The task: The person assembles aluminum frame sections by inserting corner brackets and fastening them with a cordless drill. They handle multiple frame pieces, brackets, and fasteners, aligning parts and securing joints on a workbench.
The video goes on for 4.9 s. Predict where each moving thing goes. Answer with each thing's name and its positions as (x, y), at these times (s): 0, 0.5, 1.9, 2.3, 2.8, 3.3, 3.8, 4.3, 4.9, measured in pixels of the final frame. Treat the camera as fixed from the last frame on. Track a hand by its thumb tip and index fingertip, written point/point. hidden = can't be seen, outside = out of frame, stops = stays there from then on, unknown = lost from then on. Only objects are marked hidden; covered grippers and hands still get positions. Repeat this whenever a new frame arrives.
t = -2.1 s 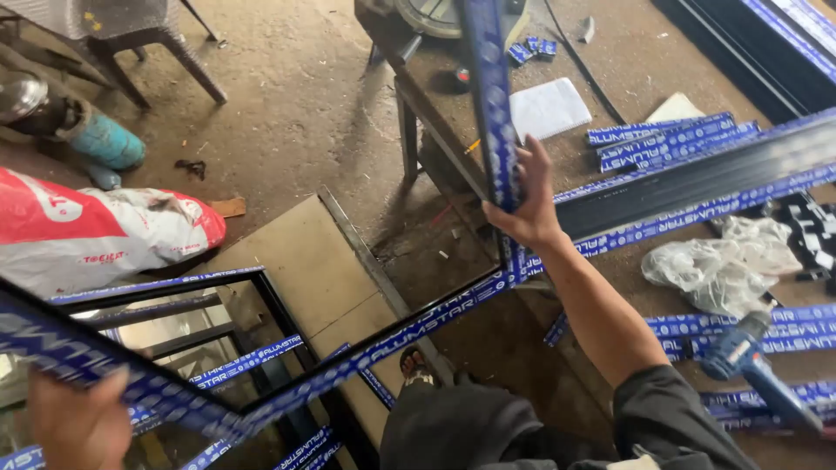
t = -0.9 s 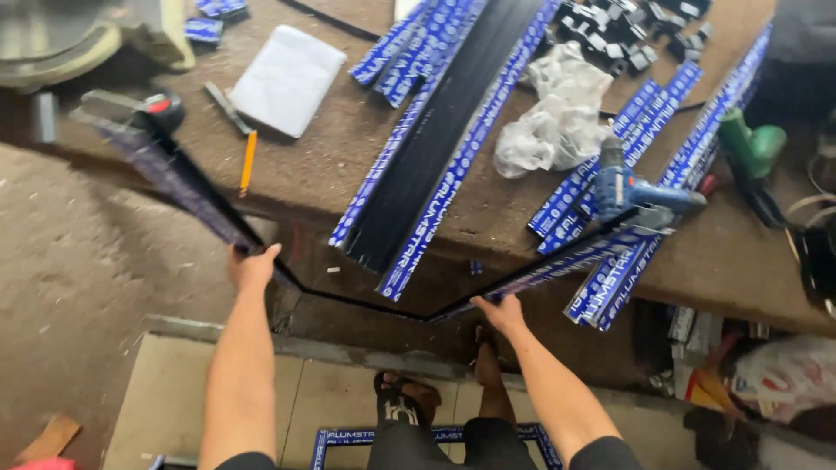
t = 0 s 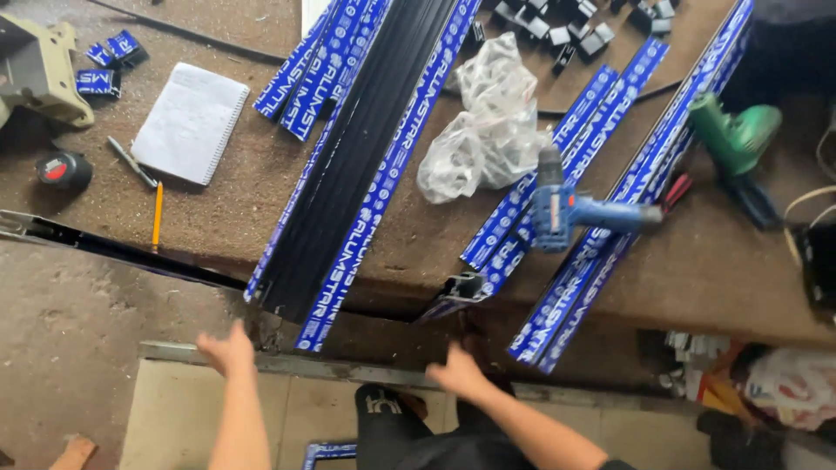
blue cordless drill: (575, 211) (574, 212) (623, 147) (598, 156) (618, 138) (573, 140) stops
black aluminum profile with blue tape: (542, 159) (542, 159) (548, 167) (552, 169) (577, 200) (545, 120) (367, 203) (259, 218) (290, 212)
left hand: (241, 322)/(208, 335) (524, 343)/(519, 337) (533, 260)/(514, 221) (498, 250)/(490, 230) (622, 273)/(590, 270) (674, 230)/(608, 209) (529, 308)/(402, 270) (258, 299)/(213, 272) (53, 239)/outside
right hand: (428, 373)/(443, 352) (588, 231)/(588, 194) (631, 196)/(658, 164) (614, 198)/(636, 166) (624, 183)/(653, 156) (603, 180)/(610, 145) (589, 298)/(546, 229) (429, 333)/(377, 290) (459, 301)/(421, 267)

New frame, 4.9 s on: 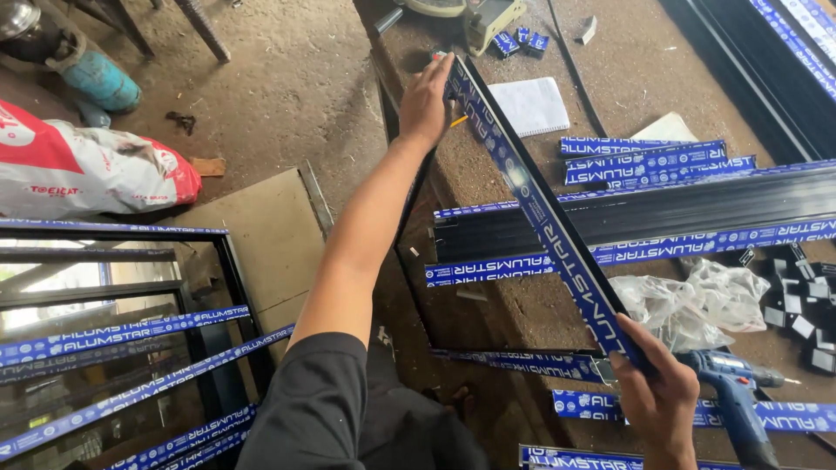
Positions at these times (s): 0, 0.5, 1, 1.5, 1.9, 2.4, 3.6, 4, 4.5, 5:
three-sided black aluminum frame with blue tape: (414, 300) (419, 291) (418, 293) (446, 304) (454, 307) (460, 308) (421, 284) (407, 261) (406, 260) (417, 279)
black aluminum profile with blue tape: (538, 209) (532, 217) (529, 220) (527, 208) (523, 202) (519, 211) (517, 197) (517, 212) (523, 221) (508, 218)
left hand: (438, 91)/(451, 56) (451, 81)/(456, 63) (449, 88)/(454, 70) (467, 57)/(456, 79) (466, 55)/(458, 77) (461, 53)/(450, 78) (462, 68)/(450, 60) (457, 68)/(452, 59) (460, 75)/(449, 59) (451, 80)/(444, 67)
right hand: (616, 359)/(621, 318) (596, 367)/(612, 321) (587, 364)/(606, 326) (600, 350)/(612, 308) (600, 336)/(611, 318) (580, 352)/(616, 330) (485, 155)/(538, 107) (471, 121)/(519, 96) (459, 158)/(501, 125) (528, 180)/(579, 184)

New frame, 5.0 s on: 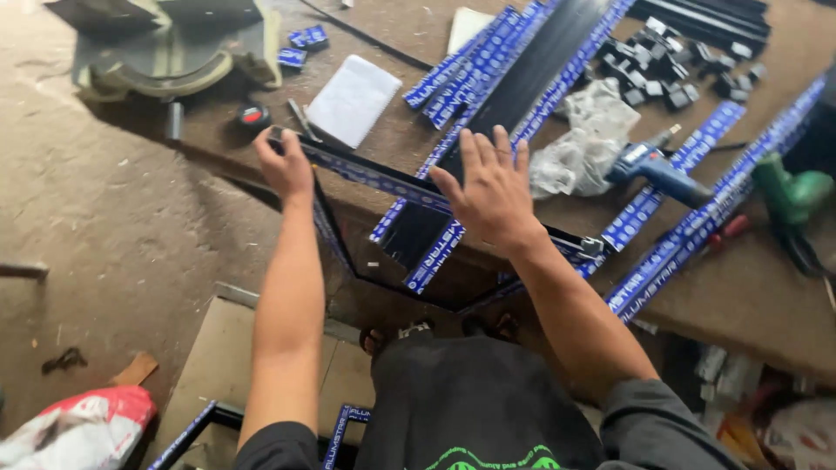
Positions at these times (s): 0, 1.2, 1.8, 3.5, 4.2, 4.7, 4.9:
three-sided black aluminum frame with blue tape: (405, 292) (457, 263) stops
black aluminum profile with blue tape: (431, 196) (448, 198) stops
small black corner bracket: hidden hidden hidden hidden (685, 50) (703, 36) (675, 113)
left hand: (287, 132)/(270, 127) (371, 209)/(358, 210) (536, 308)/(528, 305) unknown
right hand: (431, 171)/(462, 137) (643, 168)/(635, 162) (658, 95)/(655, 87) (731, 60)/(722, 52) (676, 52)/(689, 45) (716, 40)/(721, 21) (706, 103)/(696, 95)

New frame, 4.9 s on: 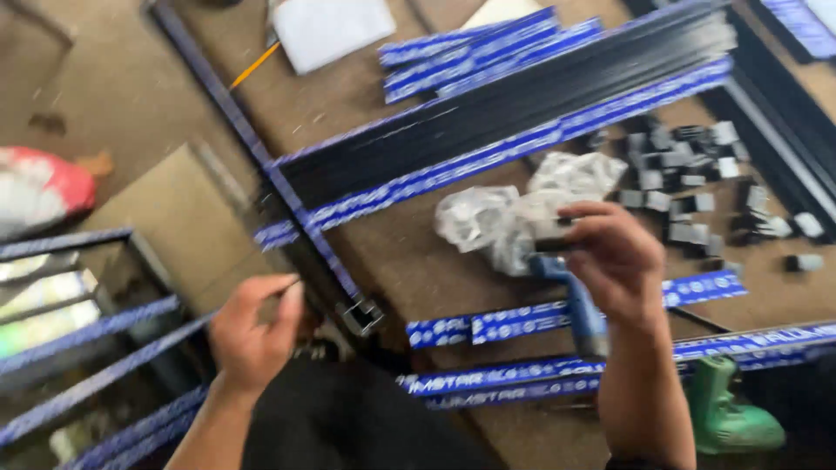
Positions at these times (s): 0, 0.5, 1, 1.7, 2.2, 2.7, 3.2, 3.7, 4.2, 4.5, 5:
blue cordless drill: (575, 294) (575, 294) (575, 294) (580, 275) (617, 297) (578, 447) (567, 416) outside outside outside (463, 458)
small black corner bracket: (554, 243) (351, 337) (343, 330) (359, 325) stops
small metal screw: hidden hidden hidden hidden hidden hidden hidden (290, 373) (299, 379) (347, 406) (385, 384)
left hand: (293, 291)/(291, 281) (308, 338)/(311, 331) (294, 343)/(296, 336) (453, 394)/(461, 387) (523, 252)/(525, 254) (529, 253)/(535, 249) (511, 354)/(523, 333) (273, 365)/(273, 354) (295, 357)/(299, 349) (338, 396)/(337, 385) (382, 382)/(390, 371)
right hand: (570, 254)/(570, 236) (346, 352)/(327, 336) (341, 353)/(319, 338) (551, 300)/(590, 279) (590, 322)/(650, 289) (541, 469)/(553, 429) (548, 405)/(520, 423) outside/(380, 467) outside outside (446, 469)/(461, 447)

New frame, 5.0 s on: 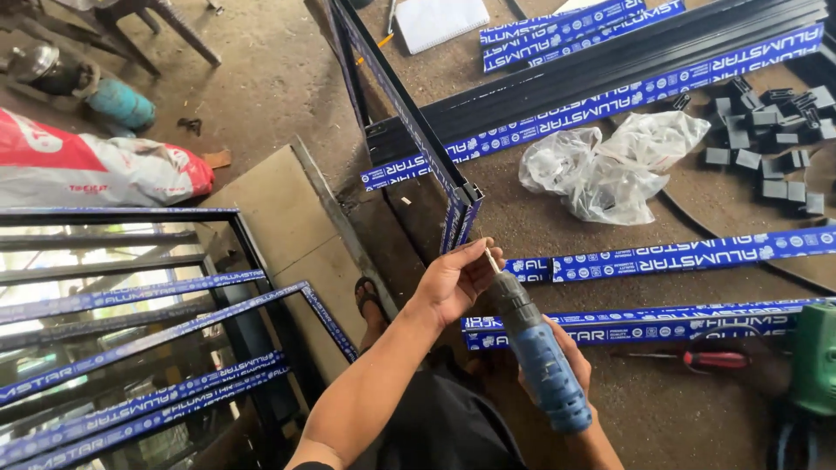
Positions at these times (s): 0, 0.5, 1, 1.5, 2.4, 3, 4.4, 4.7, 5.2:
three-sided black aluminum frame with blue tape: (398, 215) (398, 215) (398, 215) (398, 215) (394, 205) (401, 201) (413, 241) (417, 245) (408, 226)
blue cordless drill: (542, 359) (536, 341) (532, 339) (529, 327) (522, 302) (496, 333) (469, 343) (464, 340) (515, 332)
black aluminum profile with blue tape: (402, 104) (402, 104) (402, 104) (402, 104) (392, 87) (383, 110) (377, 150) (378, 153) (389, 133)
small black corner bracket: (468, 195) (468, 195) (468, 195) (468, 195) (471, 194) (449, 222) (416, 238) (411, 234) (429, 217)
small metal screw: (487, 249) (483, 240) (483, 241) (480, 229) (473, 214) (450, 245) (443, 297) (439, 294) (456, 270)
left hand: (486, 244)/(492, 241) (479, 234)/(485, 231) (480, 237)/(488, 234) (478, 228)/(485, 224) (449, 138)/(456, 165) (430, 168)/(440, 194) (401, 209)/(421, 219) (399, 208)/(417, 216) (422, 206)/(432, 200)
right hand: (530, 351)/(548, 326) (510, 341)/(522, 312) (507, 346)/(526, 306) (506, 332)/(527, 294) (498, 308)/(518, 268) (480, 335)/(502, 292) (474, 349)/(476, 320) (477, 342)/(474, 316) (486, 340)/(512, 321)

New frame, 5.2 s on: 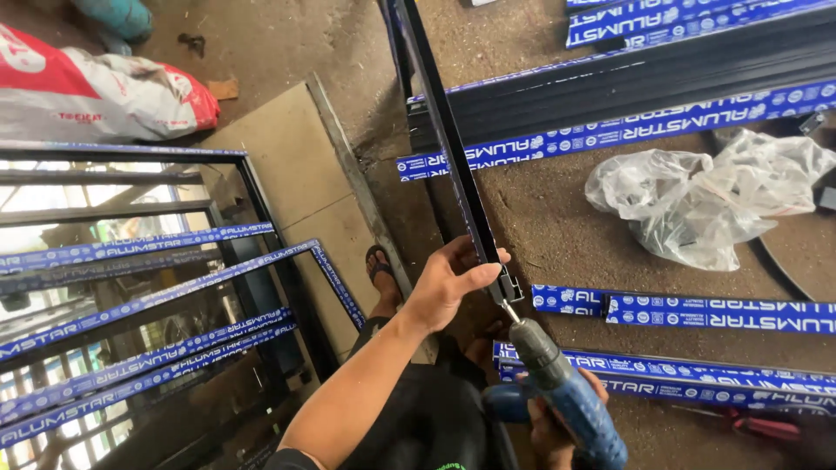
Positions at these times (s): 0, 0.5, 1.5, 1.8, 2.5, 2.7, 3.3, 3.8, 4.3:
three-sided black aluminum frame with blue tape: (438, 209) (433, 177) (434, 161) (421, 155) (421, 154) (419, 156) (408, 154) stops
blue cordless drill: (568, 394) (569, 393) (502, 404) (500, 402) (496, 386) (498, 394) (503, 411) (499, 390) (498, 389)
black aluminum profile with blue tape: (451, 137) (436, 88) (347, 104) (340, 98) (334, 95) (332, 95) (319, 104) (318, 108) (313, 110)
small black corner bracket: (507, 290) (514, 276) (441, 309) (436, 305) stops
small metal screw: (506, 304) (512, 305) (451, 334) (448, 335) hidden hidden hidden hidden hidden
left hand: (496, 266)/(502, 247) (501, 265)/(493, 248) (424, 309)/(422, 269) (421, 307)/(422, 265) (419, 302)/(418, 258) (420, 296)/(418, 255) (422, 306)/(419, 266) stops
right hand: (534, 398)/(565, 378) (544, 406)/(526, 384) (467, 410)/(484, 387) (464, 412)/(488, 373) (460, 393)/(477, 363) (462, 399)/(481, 366) (464, 421)/(459, 399) (461, 400)/(474, 367) (458, 395)/(474, 365)

